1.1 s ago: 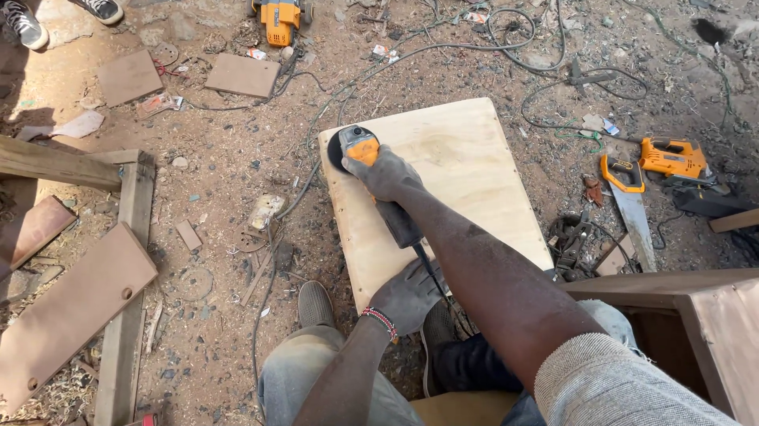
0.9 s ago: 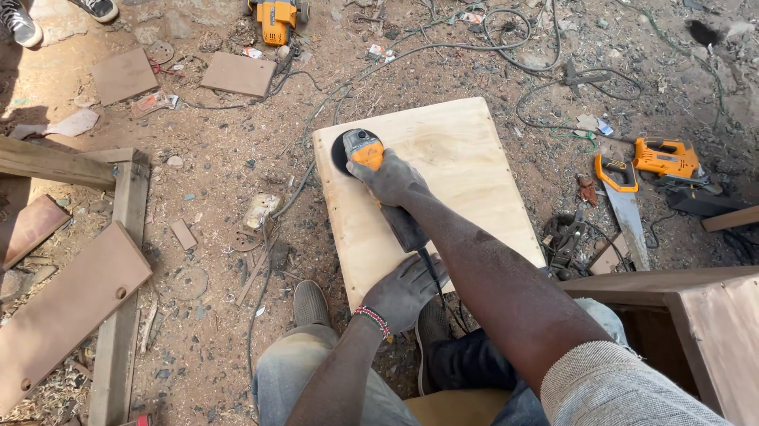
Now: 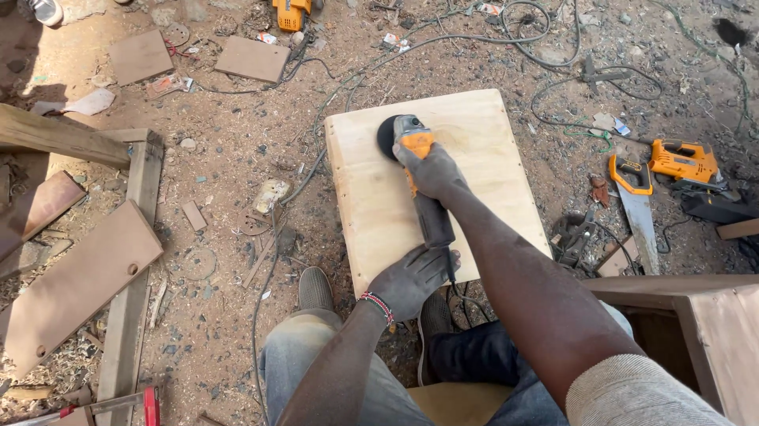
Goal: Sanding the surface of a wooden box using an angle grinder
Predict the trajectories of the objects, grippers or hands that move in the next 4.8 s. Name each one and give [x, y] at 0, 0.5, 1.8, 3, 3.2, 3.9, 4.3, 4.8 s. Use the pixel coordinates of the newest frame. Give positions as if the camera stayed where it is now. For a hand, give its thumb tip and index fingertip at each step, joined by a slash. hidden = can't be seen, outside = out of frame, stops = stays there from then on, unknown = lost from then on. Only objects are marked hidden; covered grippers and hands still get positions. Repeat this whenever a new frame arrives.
orange and black angle grinder: [421, 178] [441, 179] [502, 189] [520, 187] [494, 192] [516, 160] [523, 125] [564, 233]
left hand: [428, 285]/[453, 265] [420, 286]/[459, 260] [431, 281]/[460, 260] [430, 285]/[461, 263] [431, 283]/[459, 262] [431, 280]/[461, 258] [432, 284]/[460, 258] [424, 273]/[442, 235]
right hand: [387, 149]/[409, 153] [404, 154]/[432, 157] [469, 158]/[492, 169] [499, 148]/[508, 168] [462, 159]/[484, 171] [487, 126]/[509, 140] [503, 88]/[509, 107] [548, 193]/[560, 207]

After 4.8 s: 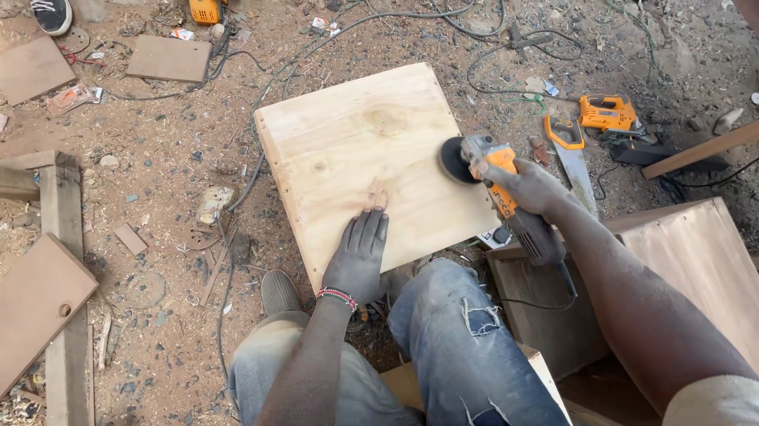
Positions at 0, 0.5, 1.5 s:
orange and black angle grinder: [505, 195] [538, 254] [519, 209]
left hand: [378, 257]/[389, 215] [388, 276]/[374, 213] [396, 273]/[376, 210]
right hand: [485, 158]/[499, 171] [517, 223]/[524, 240] [508, 171]/[500, 196]

